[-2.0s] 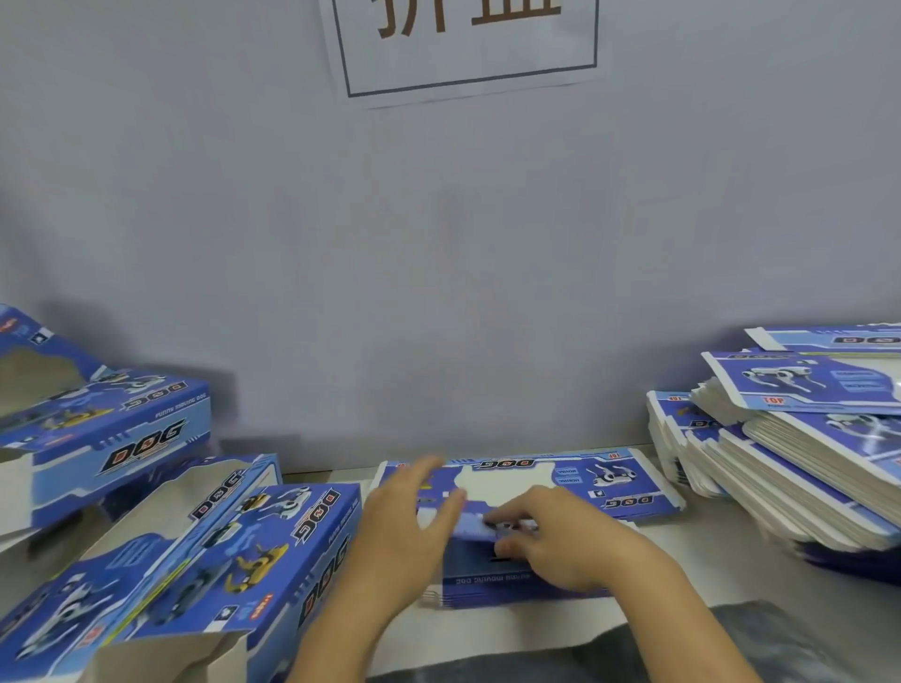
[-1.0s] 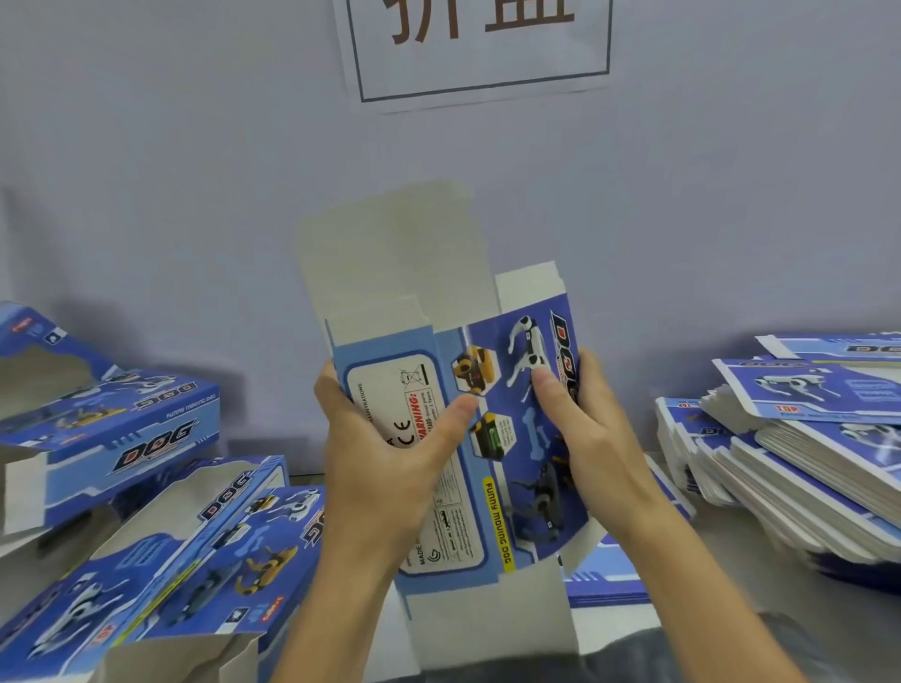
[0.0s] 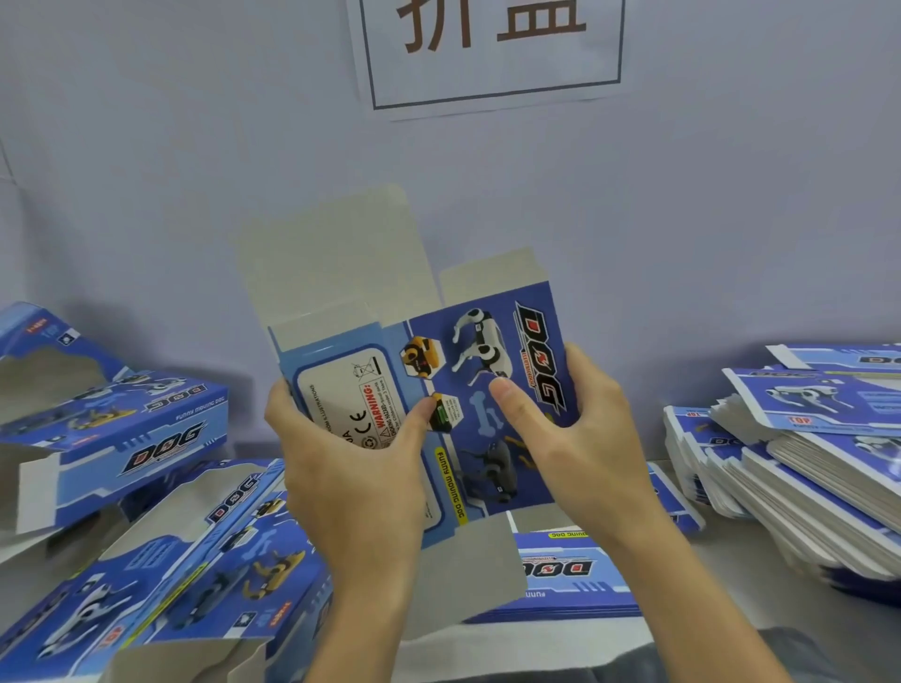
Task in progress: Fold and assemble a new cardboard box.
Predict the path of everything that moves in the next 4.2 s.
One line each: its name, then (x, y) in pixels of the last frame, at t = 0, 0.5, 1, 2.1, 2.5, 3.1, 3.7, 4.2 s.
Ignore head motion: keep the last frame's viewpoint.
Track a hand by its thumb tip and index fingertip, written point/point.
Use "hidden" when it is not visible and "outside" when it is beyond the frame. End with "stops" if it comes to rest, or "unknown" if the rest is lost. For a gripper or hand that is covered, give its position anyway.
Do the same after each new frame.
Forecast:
blue robot dog cardboard box: (429, 411) (499, 433) (518, 455) (508, 443) (499, 448) (476, 478) (478, 491) (471, 480)
left hand: (442, 397)/(301, 361) (504, 437)/(427, 295) (546, 446)/(441, 367) (526, 459)/(444, 350) (487, 406)/(470, 390) (460, 377)/(407, 311) (381, 374)/(331, 299) (373, 386)/(389, 367)
right hand: (502, 384)/(511, 355) (546, 352)/(544, 375) (568, 325)/(605, 374) (520, 369)/(508, 322) (521, 362)/(566, 273) (483, 394)/(516, 287) (519, 348)/(513, 286) (528, 363)/(500, 352)

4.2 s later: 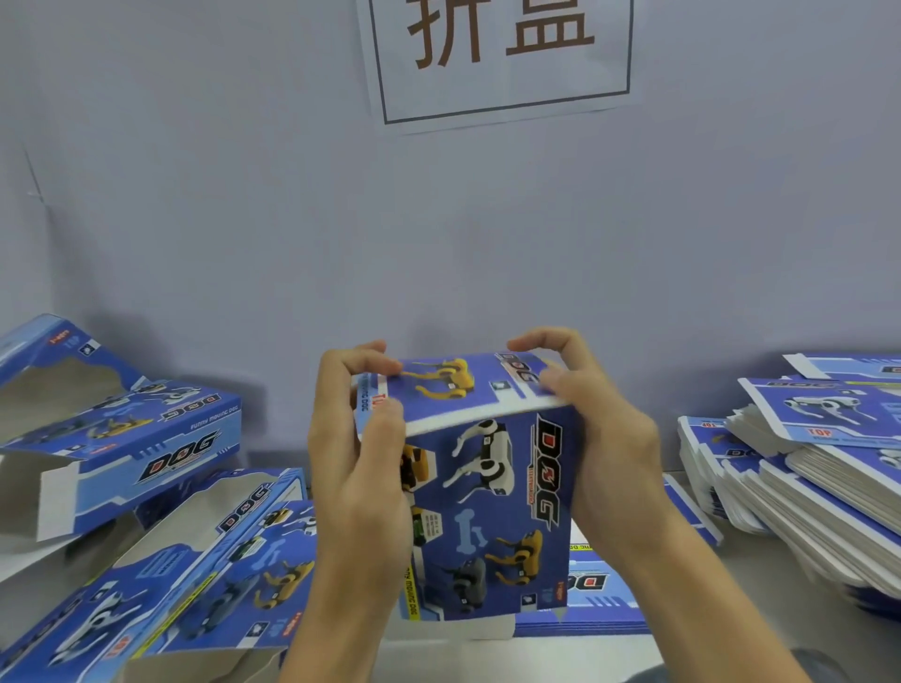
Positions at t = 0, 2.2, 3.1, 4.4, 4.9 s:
blue robot dog cardboard box: (481, 493) (562, 590) (587, 418) (484, 506) (486, 496)
left hand: (384, 398)/(400, 379) (438, 444)/(437, 415) (378, 394)/(375, 383) (358, 376)/(402, 371) (430, 378)/(417, 359)
right hand: (538, 375)/(511, 364) (505, 444)/(494, 410) (649, 326)/(644, 292) (555, 364)/(511, 367) (528, 355)/(510, 351)

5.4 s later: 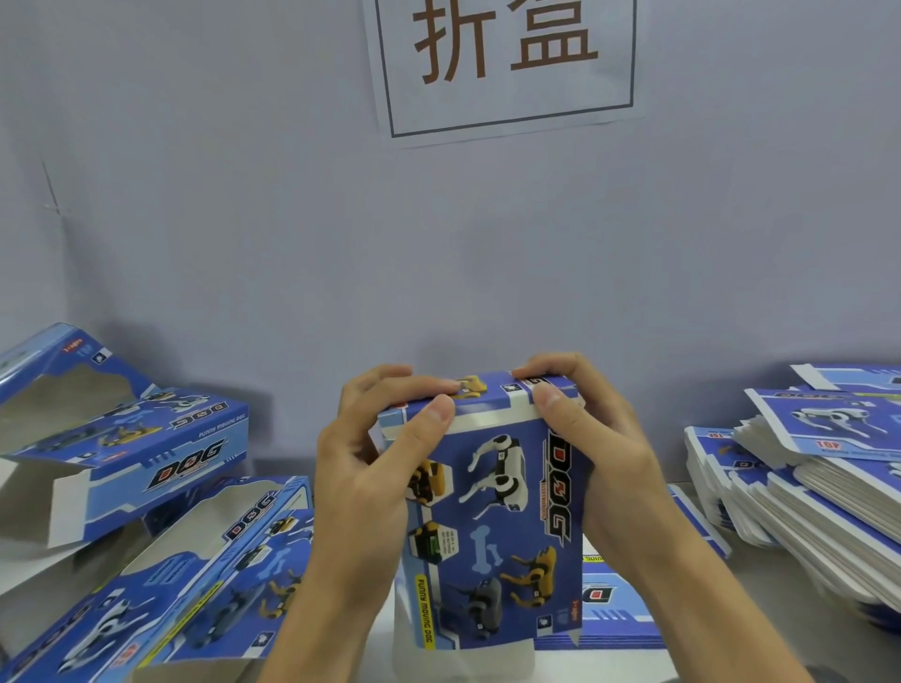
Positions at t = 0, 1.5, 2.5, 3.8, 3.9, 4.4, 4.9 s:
blue robot dog cardboard box: (490, 514) (488, 505) (524, 333) (485, 568) (485, 569) (481, 562) (540, 524)
left hand: (443, 406)/(447, 395) (461, 440)/(463, 419) (460, 396)/(455, 424) (405, 454)/(404, 416) (400, 450)/(375, 397) (368, 437)/(404, 463) (374, 406)/(415, 401)
right hand: (535, 390)/(522, 385) (526, 391)/(518, 406) (590, 332)/(649, 315) (508, 434)/(494, 431) (514, 438)/(509, 398) (534, 417)/(494, 438) (535, 387)/(514, 412)

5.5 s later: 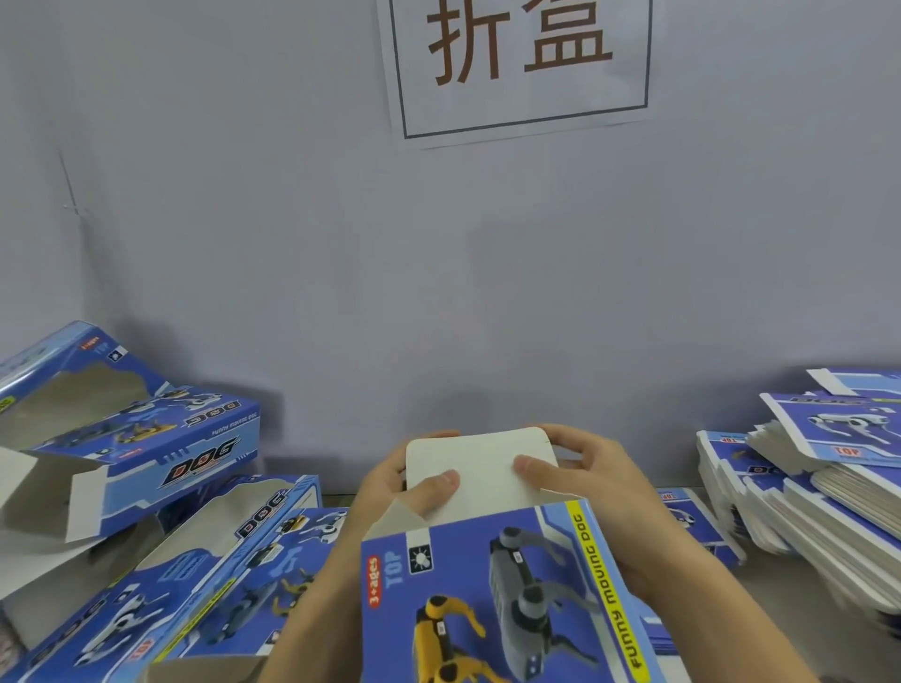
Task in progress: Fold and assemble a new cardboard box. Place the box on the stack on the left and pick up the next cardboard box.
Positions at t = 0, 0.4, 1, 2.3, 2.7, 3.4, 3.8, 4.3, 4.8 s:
blue robot dog cardboard box: (500, 591) (502, 585) (556, 511) (50, 214) outside stops
blue robot dog cardboard box: (595, 623) (595, 623) (595, 623) (595, 623) (595, 623) (505, 552) (580, 397) (476, 439) (474, 434)
left hand: (449, 474)/(450, 441) (450, 488)/(448, 470) (498, 564)/(488, 461) (206, 357)/(262, 344) (454, 459)/(456, 439) (477, 541)/(492, 527) (429, 440)/(408, 412) (512, 433)/(391, 348) (514, 442)/(359, 358)
right hand: (517, 459)/(514, 439) (519, 476)/(515, 465) (702, 395)/(711, 394) (589, 450)/(561, 438) (508, 630)/(503, 533) (518, 554)/(503, 552) (668, 348)/(639, 350) (537, 385)/(553, 356) (529, 385)/(552, 348)

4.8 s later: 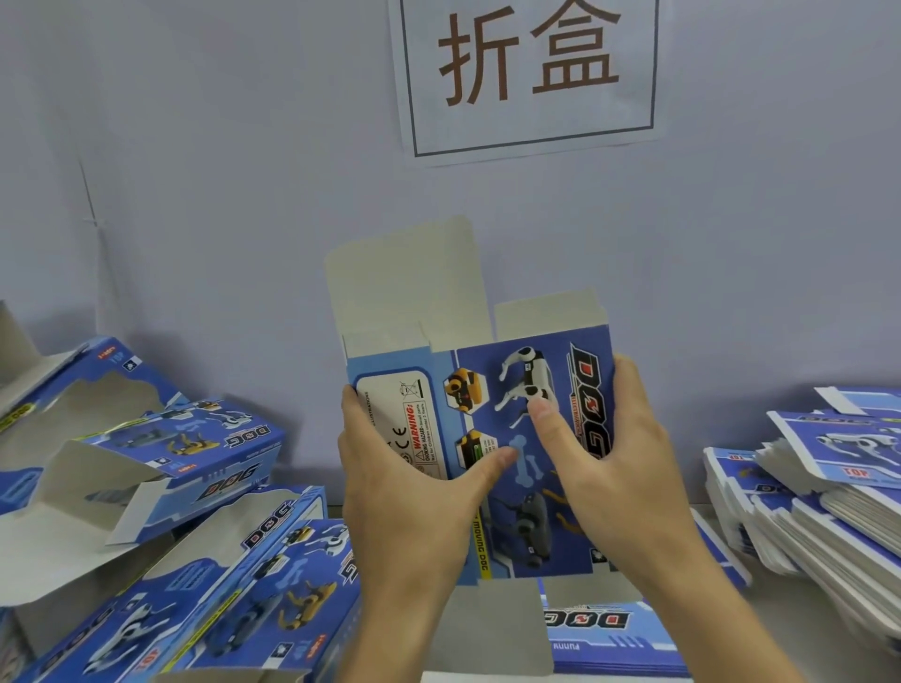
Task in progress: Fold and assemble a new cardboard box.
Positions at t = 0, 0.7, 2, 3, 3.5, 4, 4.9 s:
blue robot dog cardboard box: (486, 458) (483, 464) (511, 502) (514, 496) (494, 525) (515, 530) (498, 540)
left hand: (521, 459)/(369, 373) (508, 459)/(357, 367) (516, 499)/(400, 383) (492, 415)/(456, 373) (480, 410)/(440, 381) (515, 418)/(462, 390) (363, 382)/(415, 407)
right hand: (537, 403)/(559, 366) (549, 384)/(535, 406) (572, 514)/(522, 394) (543, 417)/(572, 315) (507, 440)/(539, 343) (562, 389)/(536, 394) (609, 382)/(545, 406)

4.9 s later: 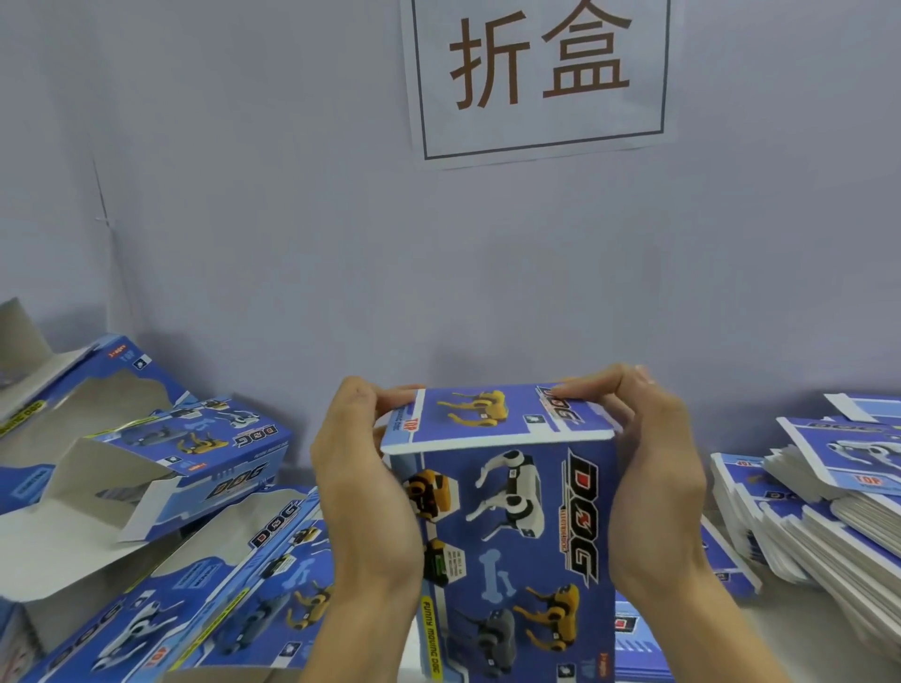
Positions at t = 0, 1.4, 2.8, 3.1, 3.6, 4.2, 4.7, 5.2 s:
blue robot dog cardboard box: (514, 542) (595, 592) (573, 509) (574, 512) (553, 550) (545, 536) stops
left hand: (376, 384)/(428, 408) (481, 465)/(477, 435) (417, 333)/(415, 313) (516, 395)/(484, 335) (441, 404)/(455, 400) (466, 389)/(458, 390) (457, 399)/(464, 396) (501, 415)/(502, 400)
right hand: (622, 386)/(557, 410) (551, 449)/(530, 424) (617, 427)/(593, 343) (596, 430)/(594, 325) (592, 381)/(570, 385) (580, 377)/(558, 382) (582, 398)/(562, 401) (596, 388)/(570, 401)

